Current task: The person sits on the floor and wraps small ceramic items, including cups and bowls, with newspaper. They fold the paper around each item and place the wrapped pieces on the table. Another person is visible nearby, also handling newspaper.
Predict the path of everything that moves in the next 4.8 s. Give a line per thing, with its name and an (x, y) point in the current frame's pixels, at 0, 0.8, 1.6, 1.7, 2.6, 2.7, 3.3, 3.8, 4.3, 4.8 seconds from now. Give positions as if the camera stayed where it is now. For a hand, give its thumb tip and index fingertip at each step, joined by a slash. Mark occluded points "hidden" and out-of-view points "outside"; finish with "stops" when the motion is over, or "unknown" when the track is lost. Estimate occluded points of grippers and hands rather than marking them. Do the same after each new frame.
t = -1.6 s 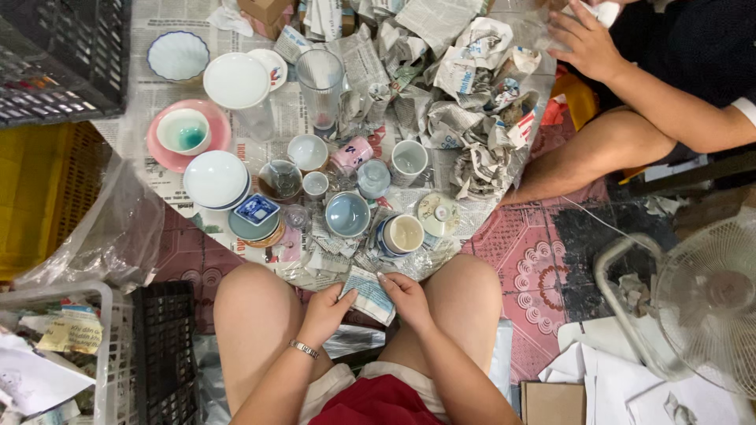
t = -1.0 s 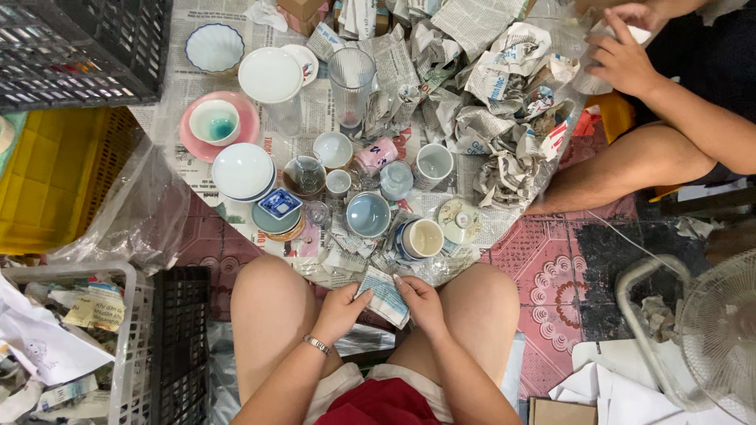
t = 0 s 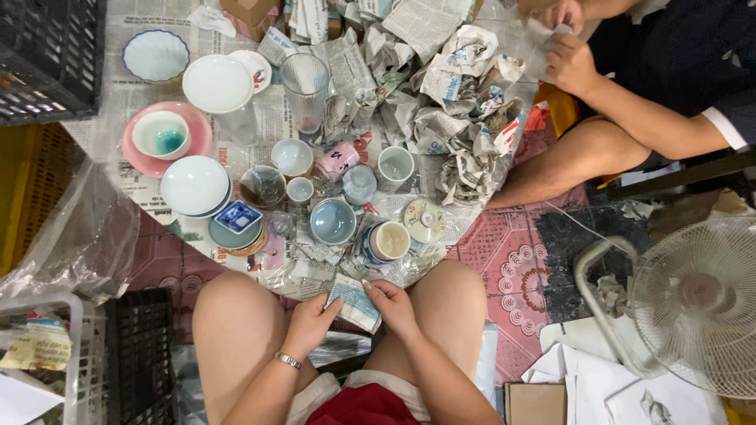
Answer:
small folded blue-and-white newspaper piece: (354, 302) (347, 305) (351, 299) (353, 297) (362, 294) (366, 289) (366, 292) (362, 295) (360, 307) (367, 298)
left hand: (340, 301)/(338, 299) (338, 301)/(340, 297) (337, 305)/(340, 303) (340, 309)/(342, 308) (342, 312)/(347, 322) (337, 309)/(347, 319) (339, 306)/(336, 291) (340, 310)/(331, 316) (329, 310)/(329, 311) (343, 303)/(343, 301)
right hand: (368, 288)/(363, 291) (364, 291)/(362, 288) (368, 292)/(364, 290) (369, 291)/(365, 288) (381, 284)/(377, 283) (388, 280)/(383, 278) (384, 285)/(381, 286) (382, 288)/(378, 285) (385, 308)/(384, 305) (376, 307)/(377, 300)

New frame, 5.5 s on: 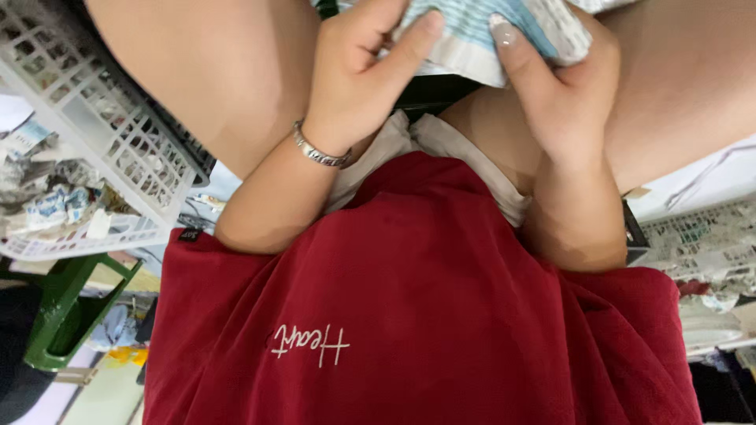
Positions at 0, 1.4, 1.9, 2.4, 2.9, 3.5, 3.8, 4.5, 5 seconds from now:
small folded blue-and-white newspaper piece: (487, 33) outside outside outside outside (456, 1) (454, 5) outside outside
left hand: (430, 28)/(428, 16) (414, 19)/(412, 15) (424, 17)/(425, 13) (427, 19)/(425, 16) (425, 24)/(427, 11) (426, 23)/(426, 14) (424, 26)/(426, 16) (421, 16)/(424, 14) (424, 26)/(423, 35)
right hand: (500, 31)/(502, 26) (458, 15)/outside (455, 29)/(459, 7) (454, 29)/(461, 4) (451, 33)/(461, 10) (451, 33)/(461, 9) (447, 35)/(457, 14) (485, 15)/(480, 3) outside

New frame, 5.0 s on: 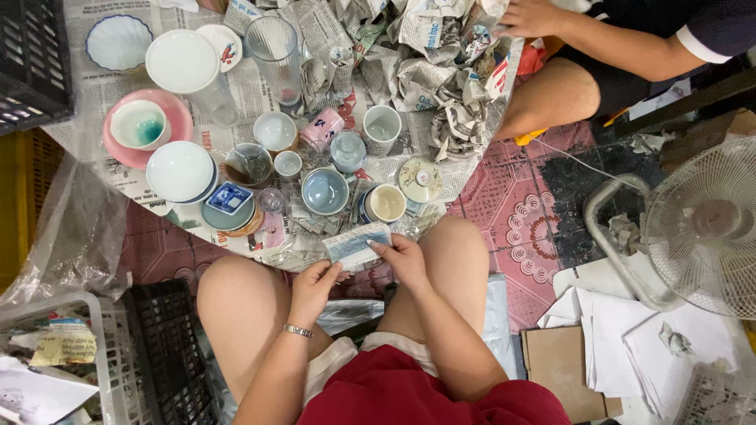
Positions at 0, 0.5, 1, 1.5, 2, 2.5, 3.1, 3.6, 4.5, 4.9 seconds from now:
small folded blue-and-white newspaper piece: (358, 246) (374, 254) (365, 267) (356, 256) (401, 289) (426, 199) (417, 186) (405, 180) hidden hidden
left hand: (339, 266)/(341, 271) (350, 272)/(347, 276) (358, 281)/(345, 255) (347, 270)/(346, 274) (388, 298)/(391, 290) (419, 215)/(437, 233) (411, 202)/(426, 230) (409, 192)/(425, 210) (414, 198)/(427, 210) (422, 246)/(427, 240)
right hand: (375, 246)/(373, 241) (393, 256)/(392, 249) (388, 271)/(386, 263) (415, 243)/(414, 235) (418, 180)/(423, 163) (417, 184)/(418, 163) (432, 173)/(432, 159) (440, 177)/(443, 153) (420, 184)/(420, 161) (414, 182)/(419, 161)

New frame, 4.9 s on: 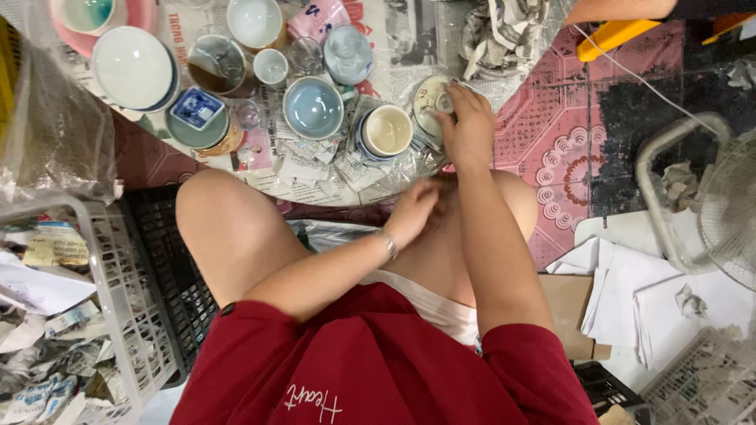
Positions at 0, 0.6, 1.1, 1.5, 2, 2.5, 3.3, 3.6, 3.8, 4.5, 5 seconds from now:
small plain cream cup: (387, 130) (387, 130) (384, 136) (387, 134) (406, 124) (423, 46) (400, 68) stops
large crumpled newspaper sheet: (502, 38) (502, 38) (502, 38) (502, 38) (502, 38) (502, 38) (516, 33) (514, 38) (521, 43) (497, 125) (295, 207)
left hand: (434, 194)/(442, 187) (275, 205)/(290, 199) (288, 198)/(301, 197) (289, 199)/(301, 197) (291, 202)/(302, 200) (297, 203)/(305, 201) (296, 202)/(306, 200) (295, 204)/(305, 203) (296, 204)/(306, 203) (309, 251)/(324, 206) (279, 221)/(295, 201)
right hand: (438, 115)/(449, 87) (411, 145)/(417, 117) (367, 169)/(390, 120) (365, 161)/(399, 118) (416, 133)/(431, 123) (403, 69)/(432, 63) (523, 49)/(562, 39) (525, 70)/(543, 62) (532, 76)/(549, 63) (482, 144)/(487, 123) (338, 221)/(340, 200)

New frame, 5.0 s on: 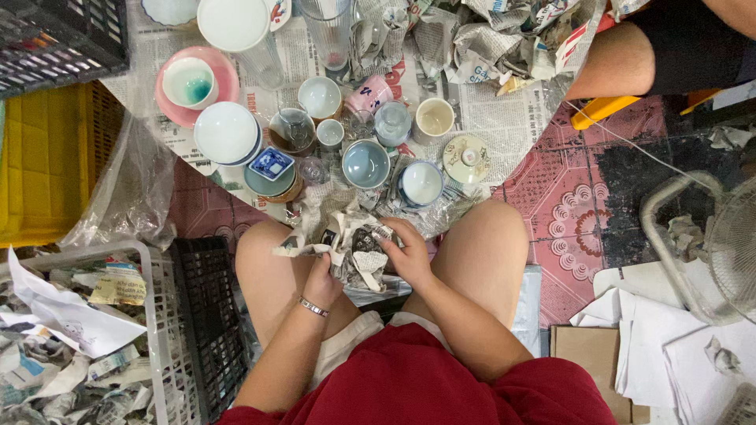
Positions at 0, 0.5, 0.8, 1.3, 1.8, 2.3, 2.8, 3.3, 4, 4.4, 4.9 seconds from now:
large crumpled newspaper sheet: (340, 236) (346, 229) (328, 229) (347, 227) (333, 223) (352, 224) (357, 233) (393, 258) (369, 235) (365, 227) (380, 287)
cream mug with dark blue pattern: hidden (342, 247) (327, 241) (351, 250) (347, 246) (362, 256) (388, 240) (549, 173) (515, 109) (494, 114) (494, 107)
left hand: (325, 250)/(337, 235) (307, 246)/(333, 232) (303, 245)/(325, 228) (312, 244)/(339, 232) (321, 238)/(341, 228) (340, 239)/(359, 237) (346, 233)/(359, 236) (352, 239)/(361, 239) (340, 241)/(348, 238) (334, 242)/(343, 236) (347, 267)/(348, 256)
right hand: (382, 241)/(384, 222) (407, 225)/(396, 223) (381, 296)/(384, 284) (383, 267)/(386, 257) (352, 262)/(350, 231) (368, 244)/(378, 231) (411, 229)/(408, 212) (526, 150)/(518, 140) (519, 121)/(517, 126) (511, 127)/(505, 133) (403, 284)/(386, 232)

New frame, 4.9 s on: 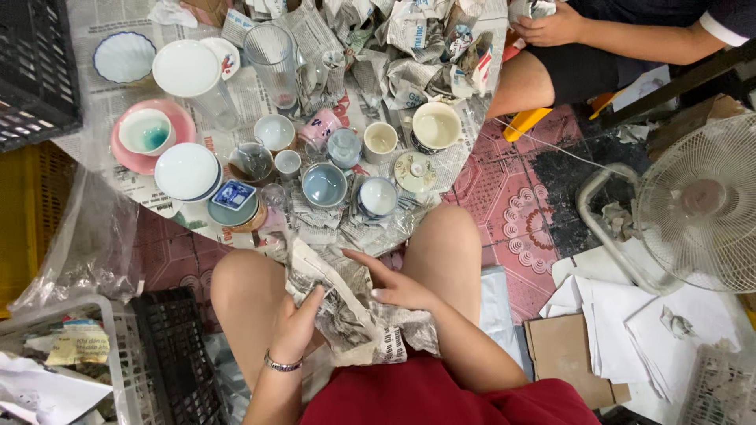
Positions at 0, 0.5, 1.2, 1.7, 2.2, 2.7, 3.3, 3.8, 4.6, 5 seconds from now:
large crumpled newspaper sheet: (352, 307) (385, 308) (383, 246) (355, 274) (337, 223) (332, 199) (326, 212) (363, 264) (371, 294) (369, 280)
left hand: (318, 292)/(318, 282) (328, 302)/(336, 258) (330, 285)/(370, 282) (337, 300)/(321, 264) (303, 292)/(300, 263) (310, 256)/(303, 237) (349, 270)/(343, 246) (341, 282)/(344, 265) (392, 326)/(380, 280) (328, 296)/(328, 240)
right hand: (371, 297)/(349, 251) (408, 297)/(386, 261) (440, 258)/(444, 225) (432, 272)/(423, 244) (431, 239)/(422, 220) (411, 196)/(405, 182) (396, 249)/(385, 231) (416, 233)/(416, 214) (445, 235)/(439, 223) (408, 275)/(400, 262)

